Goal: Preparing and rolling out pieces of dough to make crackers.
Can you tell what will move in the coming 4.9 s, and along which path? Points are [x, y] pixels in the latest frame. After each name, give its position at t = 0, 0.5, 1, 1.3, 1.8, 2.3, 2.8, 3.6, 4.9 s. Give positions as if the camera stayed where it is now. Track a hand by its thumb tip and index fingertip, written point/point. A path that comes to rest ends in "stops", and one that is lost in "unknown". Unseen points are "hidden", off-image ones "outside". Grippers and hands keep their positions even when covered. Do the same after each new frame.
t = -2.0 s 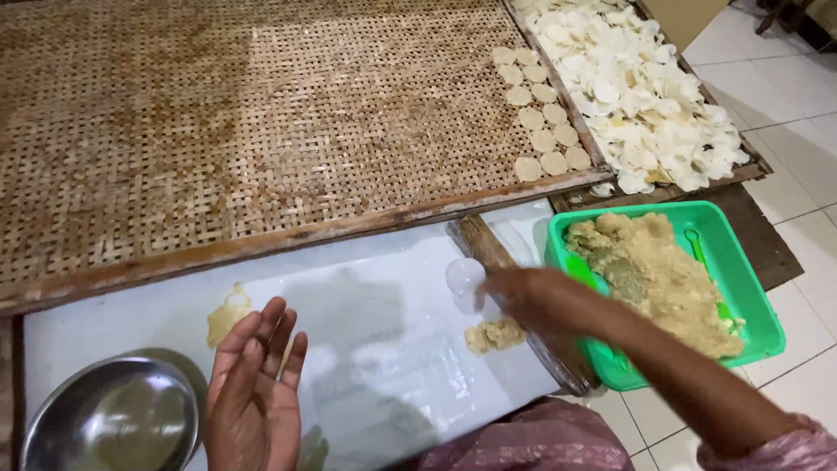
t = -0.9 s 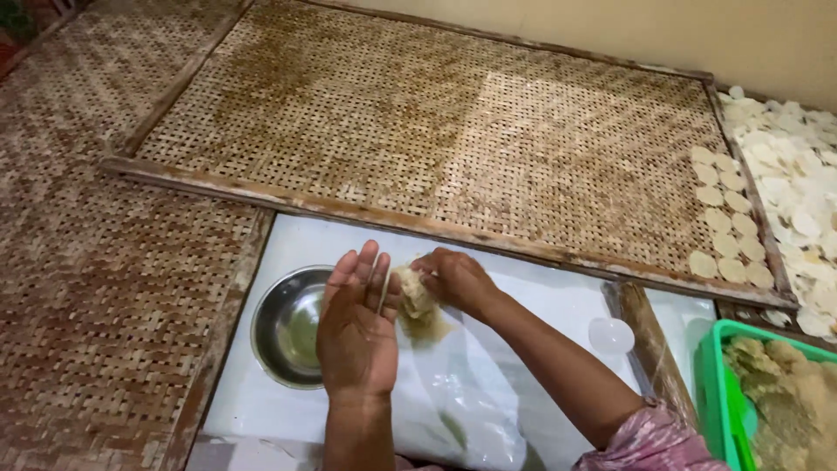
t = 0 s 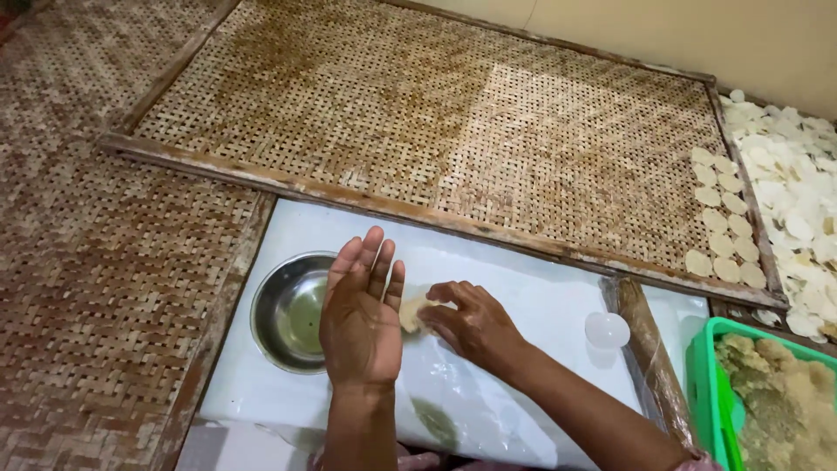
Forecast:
plastic-wrapped wooden rolling pin: [655, 362] [655, 362] [655, 362] [655, 362] [647, 354] [545, 294] [497, 327] [506, 326] [528, 380]
piece of yellowish dough: [418, 313] [426, 348] [482, 371] [524, 370] stops
small clear plastic cup cutter: [605, 331] [605, 331] [605, 331] [605, 331] [605, 331] [605, 331] [588, 317] [645, 314] [645, 314]
left hand: [356, 271]/[356, 242] [358, 270]/[359, 243] [384, 277]/[381, 247] [426, 285]/[425, 261] [522, 325]/[534, 311] [567, 335]/[549, 309] [507, 305]/[494, 287] [540, 349]/[539, 313] [508, 398]/[493, 356]
right hand: [428, 326]/[425, 317] [436, 339]/[418, 306] [497, 374]/[498, 359] [563, 381]/[557, 352] [637, 376]/[666, 319] [550, 358]/[572, 285] [590, 327]/[586, 306] [543, 403]/[514, 388] [564, 401]/[561, 357]

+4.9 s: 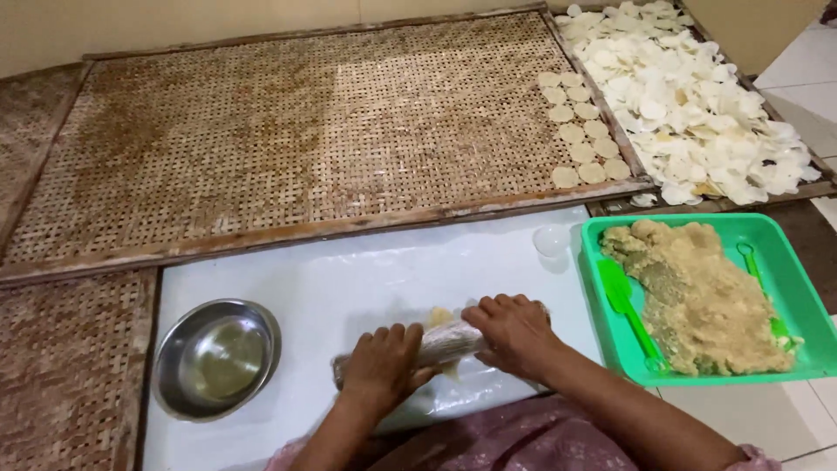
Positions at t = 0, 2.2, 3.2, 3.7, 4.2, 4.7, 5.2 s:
plastic-wrapped wooden rolling pin: [442, 345] [446, 325] [437, 243] [435, 315] [439, 406] [434, 391] [444, 327]
left hand: [434, 368]/[410, 335] [421, 316]/[414, 299] [419, 221]/[416, 186] [407, 325]/[412, 305] [395, 409]/[412, 384] [402, 402]/[410, 370] [441, 353]/[421, 309]
right hand: [483, 351]/[466, 314] [372, 414]/[362, 410] [464, 221]/[469, 219] [483, 300]/[483, 306] [457, 267]/[454, 262] [480, 418]/[464, 353] [478, 351]/[469, 291]

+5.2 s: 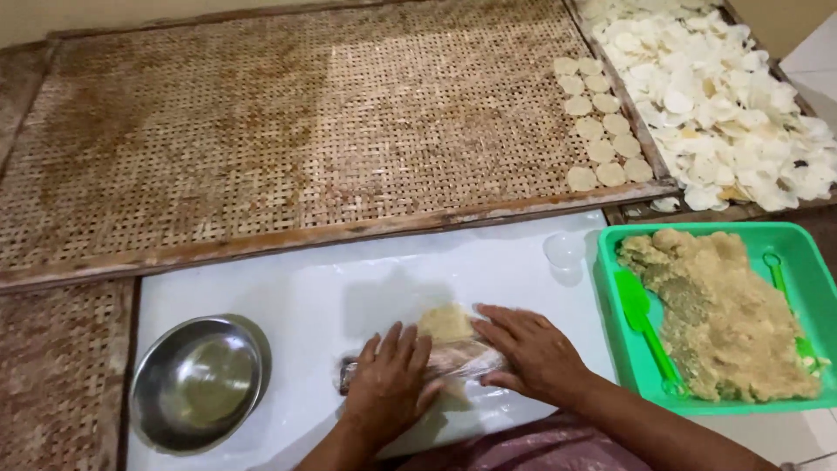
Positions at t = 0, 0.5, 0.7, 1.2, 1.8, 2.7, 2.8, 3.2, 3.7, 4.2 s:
plastic-wrapped wooden rolling pin: [447, 362] [435, 311] [430, 293] [433, 321] [437, 357] [442, 392] [445, 396] [447, 387] [438, 314] [439, 352]
left hand: [443, 383]/[423, 336] [414, 286]/[409, 249] [404, 253]/[399, 216] [401, 286]/[384, 246] [411, 338]/[387, 315] [390, 410]/[393, 378] [398, 413]/[399, 379] [436, 408]/[400, 347] [403, 281]/[389, 239] [420, 352]/[398, 320]
right hand: [482, 384]/[475, 321] [462, 280]/[453, 259] [461, 254]/[462, 248] [465, 280]/[462, 256] [473, 324]/[471, 289] [506, 402]/[491, 362] [518, 409]/[502, 365] [487, 390]/[489, 339] [469, 265]/[468, 248] [469, 330]/[467, 296]

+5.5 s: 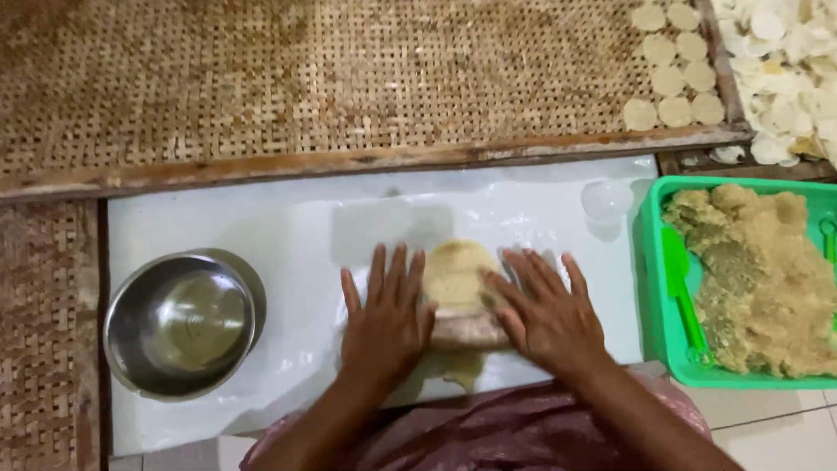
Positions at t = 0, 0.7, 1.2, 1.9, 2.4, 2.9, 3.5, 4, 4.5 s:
plastic-wrapped wooden rolling pin: [460, 331] [459, 331] [476, 328] [454, 311] [437, 310] [454, 362] [460, 379] [463, 374] [455, 296]
piece of yellowish dough: [460, 296] [460, 296] [460, 296] [469, 327] [460, 329] [471, 324] stops
left hand: [433, 303]/[420, 254] [436, 306]/[414, 259] [422, 360]/[425, 321] [397, 357]/[377, 323] [386, 367]/[371, 324] [398, 402]/[396, 370] [435, 388]/[438, 362] [475, 390]/[451, 324] [443, 240]/[440, 197]
right hand: [496, 309]/[489, 275] [488, 304]/[488, 258] [523, 382]/[524, 369] [473, 393]/[473, 382] [489, 360]/[482, 357] [545, 460]/[533, 421] [529, 406]/[536, 357] [492, 407]/[506, 339] [489, 257]/[487, 230]

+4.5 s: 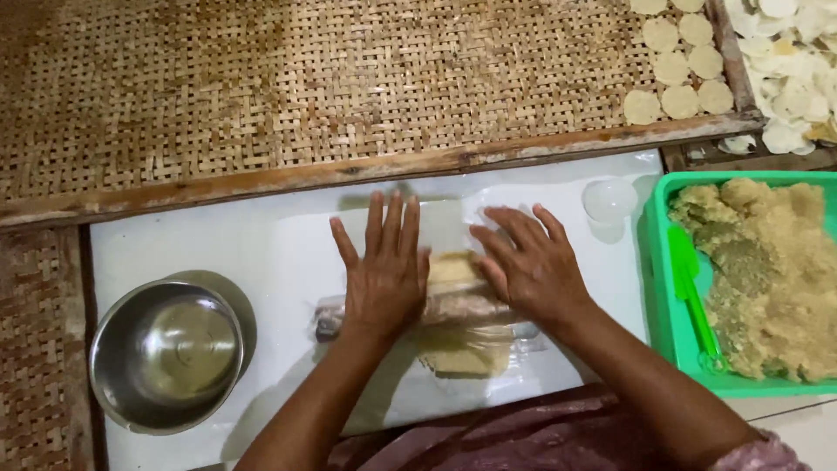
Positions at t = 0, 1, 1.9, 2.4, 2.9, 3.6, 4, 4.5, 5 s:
plastic-wrapped wooden rolling pin: [438, 309] [439, 353] [438, 404] [436, 330] [426, 280] [428, 266] [427, 282] [426, 313] [435, 345]
left hand: [422, 249]/[414, 204] [426, 328]/[405, 286] [424, 411]/[421, 368] [446, 321]/[419, 259] [410, 230]/[401, 181] [386, 190]/[393, 144] [398, 240]/[394, 186] [413, 289]/[390, 245] [425, 335]/[394, 296]
right hand: [471, 265]/[468, 235] [469, 332]/[463, 281] [499, 426]/[491, 376] [472, 313]/[470, 261] [465, 231]/[456, 192] [455, 207]/[459, 165] [461, 241]/[456, 195] [465, 289]/[462, 246] [469, 344]/[484, 279]

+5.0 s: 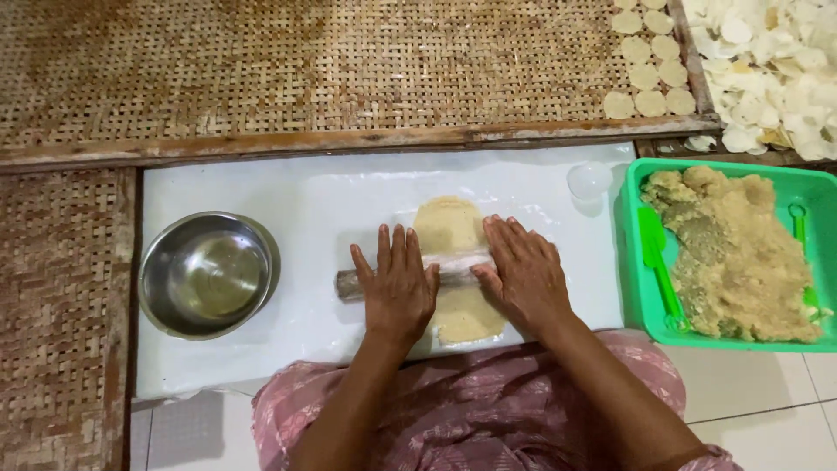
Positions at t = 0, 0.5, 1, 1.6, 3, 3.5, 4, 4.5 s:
plastic-wrapped wooden rolling pin: [442, 272] [452, 322] [454, 259] [449, 194] [457, 326] [453, 277] [453, 289] [453, 344]
left hand: [434, 264]/[410, 232] [407, 384]/[423, 298] [451, 276]/[431, 225] [437, 160]/[420, 118] [460, 350]/[429, 293] [441, 260]/[425, 219] [431, 262]/[415, 218] [420, 363]/[420, 329]
right hand: [472, 269]/[486, 221] [493, 346]/[505, 291] [484, 273]/[497, 217] [480, 156]/[480, 123] [491, 336]/[502, 280] [485, 246]/[479, 223] [486, 259]/[487, 231] [506, 370]/[496, 317]

